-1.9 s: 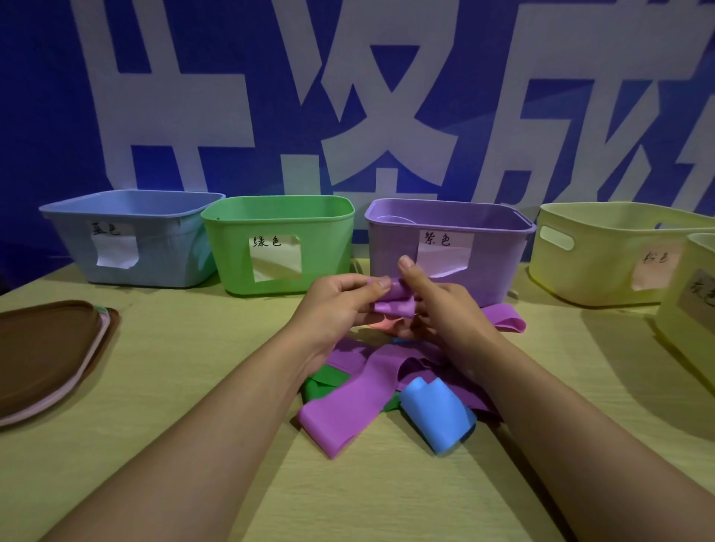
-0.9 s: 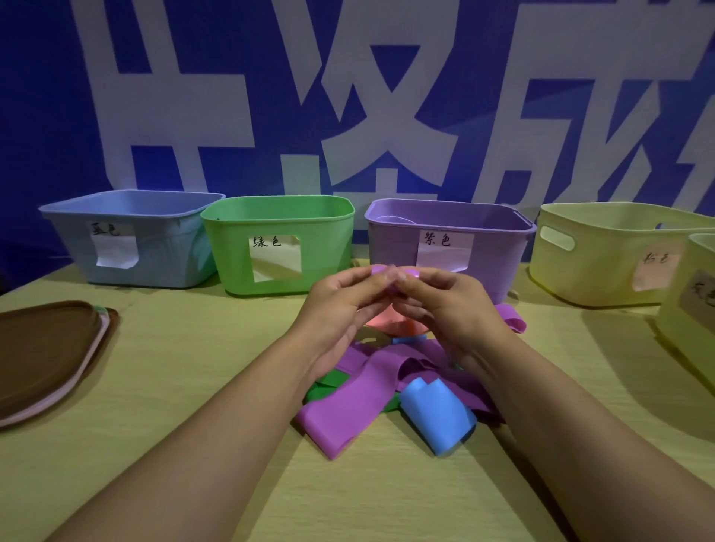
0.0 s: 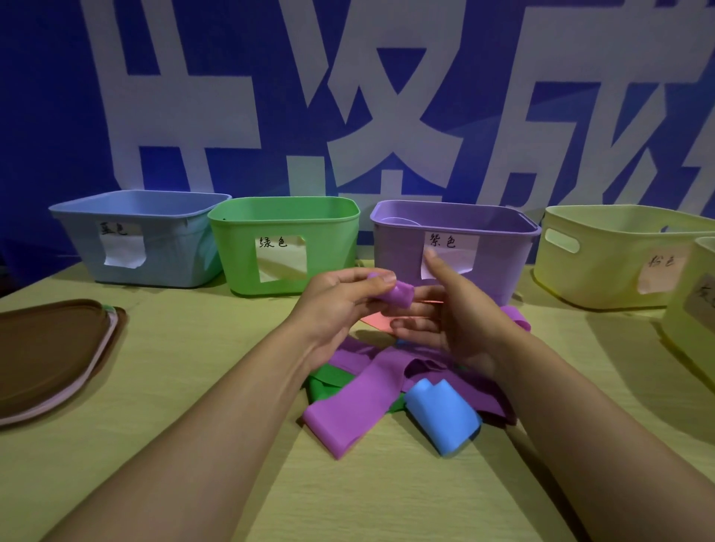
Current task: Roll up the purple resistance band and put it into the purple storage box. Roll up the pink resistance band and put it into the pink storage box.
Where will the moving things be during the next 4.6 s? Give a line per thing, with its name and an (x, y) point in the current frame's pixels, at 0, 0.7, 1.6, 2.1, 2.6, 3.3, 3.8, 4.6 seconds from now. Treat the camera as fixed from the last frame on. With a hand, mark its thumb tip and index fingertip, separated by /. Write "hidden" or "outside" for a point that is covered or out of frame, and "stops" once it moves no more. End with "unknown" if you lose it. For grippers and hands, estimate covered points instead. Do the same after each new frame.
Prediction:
purple resistance band: (394, 293) (406, 279) (435, 199) (414, 221) hidden hidden hidden hidden
pink resistance band: (380, 322) (380, 322) (380, 322) (380, 322) (380, 322) (412, 307) (427, 296) (444, 284)
left hand: (391, 286)/(394, 280) (396, 290)/(393, 276) (387, 247)/(375, 239) (389, 268)/(369, 246) (390, 271)/(370, 246) (402, 291)/(387, 263) (415, 296)/(423, 265) (434, 274)/(428, 252)
right hand: (417, 255)/(391, 302) (405, 283)/(395, 292) (427, 206)/(440, 206) (402, 220)/(425, 221) (409, 206)/(415, 197) (416, 297)/(424, 299) (422, 276)/(422, 280) (451, 238)/(426, 256)

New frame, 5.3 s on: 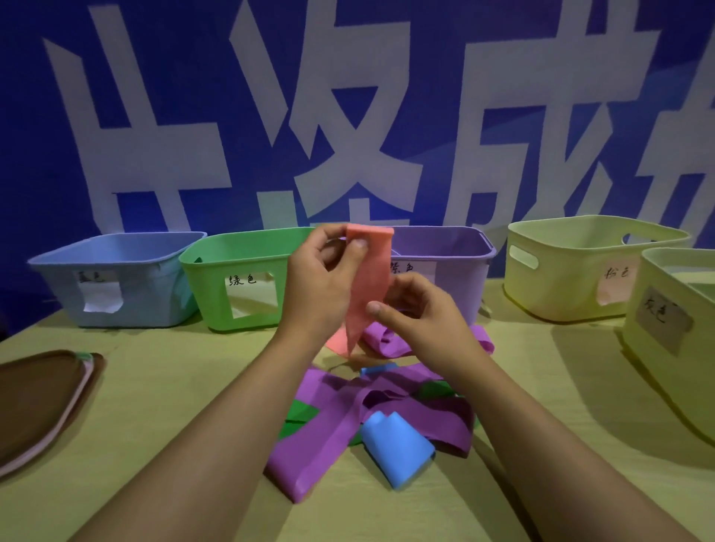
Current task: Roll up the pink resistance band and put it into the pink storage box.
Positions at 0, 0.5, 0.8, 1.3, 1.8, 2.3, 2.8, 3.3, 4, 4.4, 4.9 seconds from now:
pink resistance band: (368, 285) (353, 268) (360, 368) (357, 404) (360, 415) (360, 420) (364, 420) (362, 424) (363, 423) (369, 422) (368, 426)
left hand: (360, 239)/(359, 232) (332, 138)/(329, 121) (342, 200)/(339, 195) (346, 274)/(346, 265) (350, 303)/(344, 286) (352, 303)/(349, 284) (355, 312)/(358, 298) (353, 298)/(358, 300) (359, 308)/(358, 299) (362, 315)/(361, 301) (360, 306)/(367, 315)
right hand: (370, 308)/(374, 292) (360, 320)/(386, 332) (363, 391)/(385, 404) (373, 329)/(382, 319) (368, 288)/(363, 298) (372, 295)/(369, 294) (374, 299)/(374, 289) (368, 307)/(369, 294) (373, 290)/(371, 318) (371, 301)/(374, 309) (373, 306)/(372, 303)

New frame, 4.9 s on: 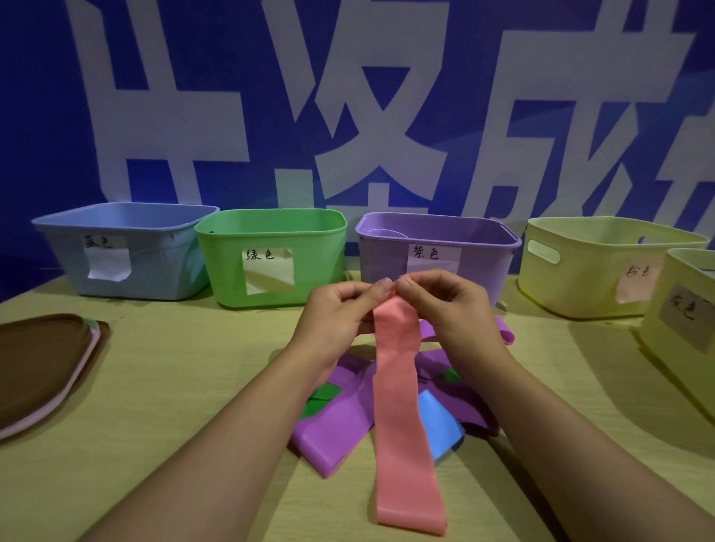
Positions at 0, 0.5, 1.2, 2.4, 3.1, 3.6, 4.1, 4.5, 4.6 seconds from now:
pink resistance band: (398, 405) (401, 400) (406, 400) (403, 394) (398, 386) (393, 375) (398, 371) (395, 363) (394, 360)
left hand: (388, 285)/(394, 295) (390, 296)/(389, 290) (390, 299)/(392, 290) (393, 316)/(388, 298) (384, 283)/(395, 305) (389, 302)/(387, 305) (392, 310)/(390, 298) (389, 314)/(389, 298) (383, 302)/(385, 293)
right hand: (402, 286)/(401, 283) (402, 290)/(397, 274) (405, 281)/(401, 301) (404, 278)/(397, 308) (396, 300)/(392, 302) (394, 309)/(389, 297) (394, 290)/(399, 323) (393, 300)/(392, 306) (392, 301)/(391, 301)

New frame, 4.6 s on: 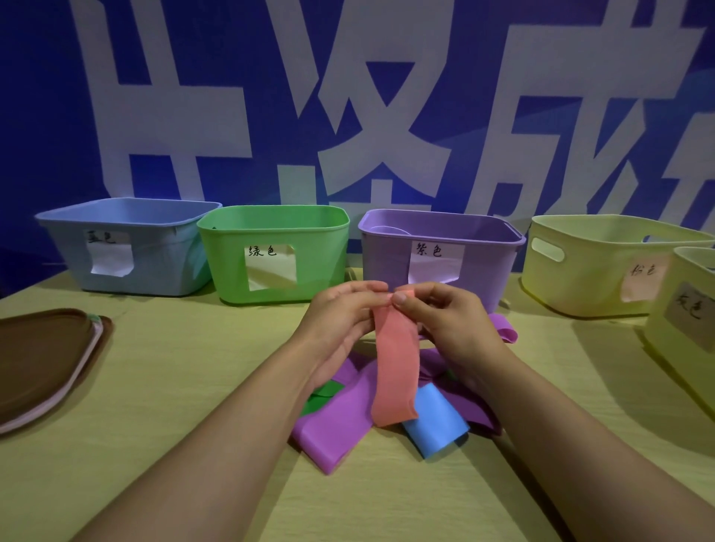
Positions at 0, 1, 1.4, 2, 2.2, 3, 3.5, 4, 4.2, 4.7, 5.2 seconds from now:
pink resistance band: (397, 358) (390, 350) (396, 338) (384, 334) (385, 331) (396, 323) (392, 317) (384, 315) (387, 311) (393, 317) (390, 308)
left hand: (385, 299)/(388, 290) (392, 306)/(391, 299) (393, 310)/(390, 292) (392, 278)/(394, 306) (389, 286)/(394, 302) (398, 304)/(399, 297) (389, 284)/(397, 296) (389, 287)/(392, 303) (386, 292)/(387, 301) (394, 316)/(389, 303) (394, 315)/(391, 299)
right hand: (394, 299)/(393, 298) (401, 280)/(394, 313) (400, 293)/(393, 302) (395, 300)/(391, 292) (397, 286)/(390, 292) (403, 280)/(401, 312) (399, 293)/(397, 299) (395, 298)/(394, 300) (408, 273)/(392, 299) (403, 281)/(396, 318) (399, 292)/(394, 314)

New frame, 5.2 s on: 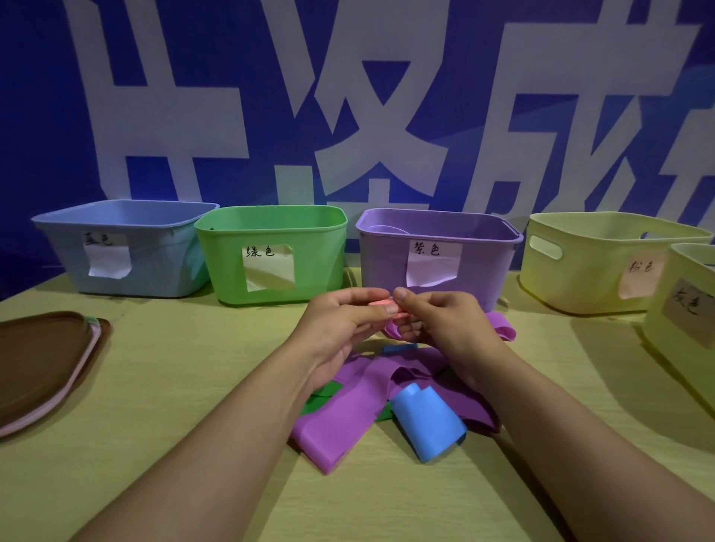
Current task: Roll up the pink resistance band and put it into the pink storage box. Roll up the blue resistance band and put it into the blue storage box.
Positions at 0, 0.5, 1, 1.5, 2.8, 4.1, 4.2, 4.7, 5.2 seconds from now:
pink resistance band: (388, 307) (388, 304) (385, 298) (392, 299) (390, 292) (599, 190) (601, 199) hidden hidden
left hand: (392, 314)/(389, 298) (387, 291)/(389, 305) (381, 306)/(382, 299) (387, 301)/(385, 280) (385, 280)/(396, 278) (573, 205)/(540, 199) (574, 217)/(541, 204) (549, 225)/(515, 212) (468, 273)/(446, 260)
right hand: (397, 291)/(392, 313) (396, 298)/(391, 300) (392, 309)/(391, 293) (401, 292)/(390, 300) (407, 280)/(382, 285) (589, 193)/(599, 210) (592, 198)/(605, 218) (596, 223)/(599, 215) (538, 259)/(537, 251)

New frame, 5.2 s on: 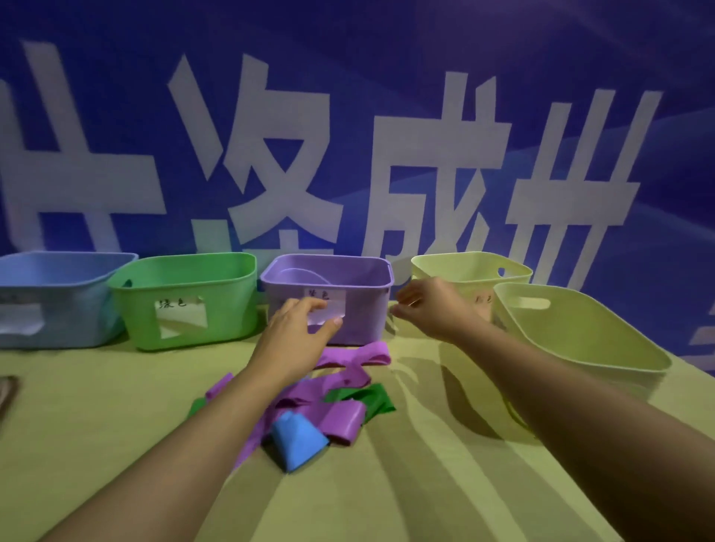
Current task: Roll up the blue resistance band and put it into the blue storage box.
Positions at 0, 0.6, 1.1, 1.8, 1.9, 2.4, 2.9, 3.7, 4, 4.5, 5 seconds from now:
blue resistance band: (296, 439) (299, 438) (299, 399) (286, 355) (285, 348) (284, 332) (282, 312) (283, 277) (285, 216) (300, 225) (324, 251)
left hand: (336, 320)/(325, 308) (296, 408)/(298, 414) (295, 373)/(276, 399) (277, 269)/(293, 297) (267, 252)/(292, 285) (254, 252)/(271, 284) (281, 227)/(271, 196) (254, 140)/(281, 167) (305, 243)/(301, 227) (291, 387)/(293, 371) (333, 390)/(327, 328)
right hand: (391, 305)/(395, 297) (295, 442)/(307, 429) (302, 365)/(313, 374) (265, 318)/(279, 289) (256, 330)/(283, 264) (289, 256)/(288, 258) (281, 187)/(269, 212) (254, 109)/(261, 108) outside (295, 30)/(303, 22) (315, 105)/(322, 105)

